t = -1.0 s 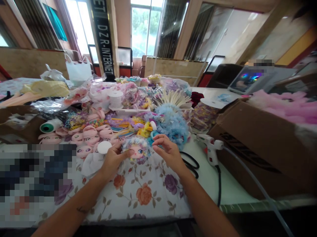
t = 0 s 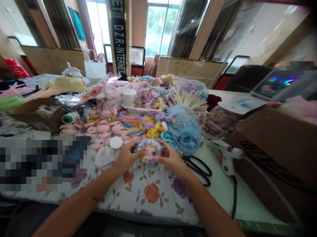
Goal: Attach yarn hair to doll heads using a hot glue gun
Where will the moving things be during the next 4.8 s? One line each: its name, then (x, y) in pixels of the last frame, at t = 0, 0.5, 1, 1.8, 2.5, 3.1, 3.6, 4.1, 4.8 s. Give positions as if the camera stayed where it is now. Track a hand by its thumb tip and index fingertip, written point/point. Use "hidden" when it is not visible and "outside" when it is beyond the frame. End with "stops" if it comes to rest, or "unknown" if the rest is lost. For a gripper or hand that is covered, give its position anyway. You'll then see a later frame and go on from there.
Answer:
doll head with pastel hair and blue frill: (150, 151) (152, 148) (165, 139) (151, 155) (146, 148) (146, 156) (148, 151) (146, 156) (147, 154)
left hand: (148, 152)/(146, 145) (145, 151)/(146, 140) (143, 151)/(142, 153) (137, 139)/(140, 138) (143, 147)/(143, 142) (141, 154)/(141, 147) (145, 152)/(144, 142) (147, 154)/(146, 144) (147, 153)/(147, 145)
right hand: (156, 154)/(156, 139) (158, 147)/(159, 140) (168, 141)/(169, 137) (157, 153)/(155, 149) (158, 156)/(154, 157) (173, 171)/(173, 173) (154, 157)/(157, 139) (151, 156)/(149, 151) (151, 154)/(151, 149)

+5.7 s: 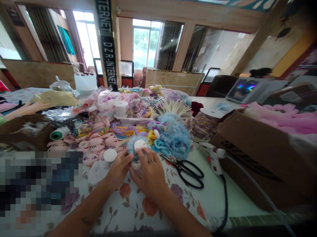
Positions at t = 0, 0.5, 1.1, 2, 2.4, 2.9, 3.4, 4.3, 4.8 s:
doll head with pastel hair and blue frill: (138, 148) (126, 145) (121, 142) (116, 139) (113, 139) (117, 140) (117, 140) (137, 188) (119, 200)
strand of thick blue yarn: (159, 145) (159, 145) (166, 144) (165, 126) (156, 152) (152, 170) (154, 172) (151, 156) (150, 167)
left hand: (134, 153)/(137, 149) (128, 149)/(126, 144) (119, 146)/(119, 141) (115, 143)/(115, 138) (111, 141)/(110, 137) (116, 143)/(114, 138) (115, 143)/(115, 138) (131, 194)/(142, 159) (107, 206)/(133, 173)
right hand: (133, 167)/(135, 150) (164, 154)/(161, 151) (174, 124)/(176, 129) (171, 99)/(172, 98) (170, 118)/(170, 122) (166, 162)/(165, 161) (162, 171)/(167, 175) (157, 157)/(150, 149) (157, 161)/(153, 155)

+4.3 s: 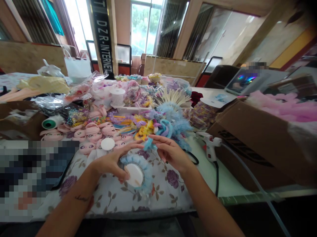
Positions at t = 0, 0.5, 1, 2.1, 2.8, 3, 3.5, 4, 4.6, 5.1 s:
doll head with pastel hair and blue frill: (135, 174) (117, 185) (110, 176) (119, 182) (103, 134) (104, 128) (120, 132) (130, 143) (133, 143) (132, 147)
strand of thick blue yarn: (150, 144) (148, 154) (149, 138) (154, 158) (148, 160) (147, 161) (160, 158) (137, 160) stops
left hand: (129, 180)/(141, 147) (106, 191)/(131, 160) (100, 182)/(124, 153) (113, 183)/(129, 166) (101, 136)/(101, 125) (104, 132)/(99, 122) (120, 133)/(113, 123) (129, 144)/(126, 131) (133, 145)/(130, 129) (131, 146)/(128, 132)
right hand: (155, 145)/(148, 137) (155, 149)/(151, 143) (172, 142)/(168, 136) (169, 154)/(166, 154) (155, 159)/(152, 160) (154, 158)/(151, 159) (133, 162)/(131, 162) (147, 145)/(148, 145) (137, 143)/(140, 133) (135, 149)/(137, 136)

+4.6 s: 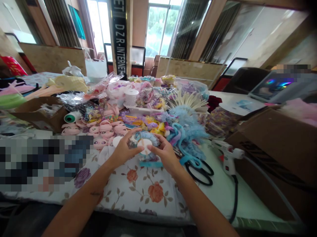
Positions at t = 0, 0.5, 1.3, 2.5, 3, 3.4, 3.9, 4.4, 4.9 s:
doll head with pastel hair and blue frill: (144, 144) (143, 149) (145, 145) (137, 140) (137, 140) (140, 142) stops
white hot glue gun: (228, 154) (228, 154) (228, 154) (235, 166) (167, 157) (168, 161) stops
left hand: (144, 147)/(142, 130) (143, 147)/(141, 133) (145, 144)/(140, 131) (138, 139)/(136, 129) (141, 142)/(141, 132) (142, 144)/(144, 135) stops
right hand: (149, 145)/(151, 135) (146, 150)/(148, 137) (152, 145)/(153, 136) (214, 167)/(212, 172) (156, 166)/(156, 173) (154, 168)/(156, 175) (155, 168)/(156, 179) stops

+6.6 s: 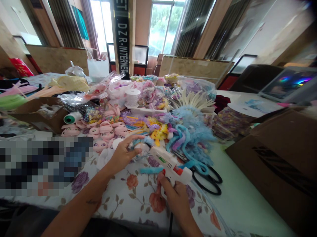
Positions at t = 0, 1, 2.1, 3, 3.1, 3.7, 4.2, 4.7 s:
left hand: (143, 148)/(143, 138) (142, 148)/(143, 138) (140, 147)/(140, 136) stops

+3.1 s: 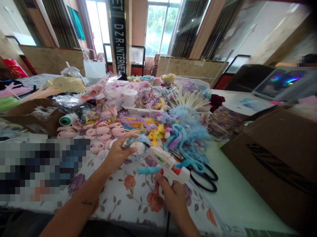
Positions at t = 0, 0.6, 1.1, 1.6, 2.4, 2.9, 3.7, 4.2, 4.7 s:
left hand: (138, 147)/(137, 136) (137, 146)/(134, 134) (136, 145)/(134, 134) (137, 147)/(135, 135) (134, 143)/(130, 131) (137, 147)/(134, 134) (137, 145)/(133, 133) stops
right hand: (156, 172)/(157, 186) (156, 172)/(157, 185) (155, 174)/(157, 186) (154, 175)/(157, 187) (156, 173)/(153, 174) (157, 172)/(157, 184) (158, 173)/(158, 187) (157, 172)/(157, 186) (157, 172)/(156, 181)

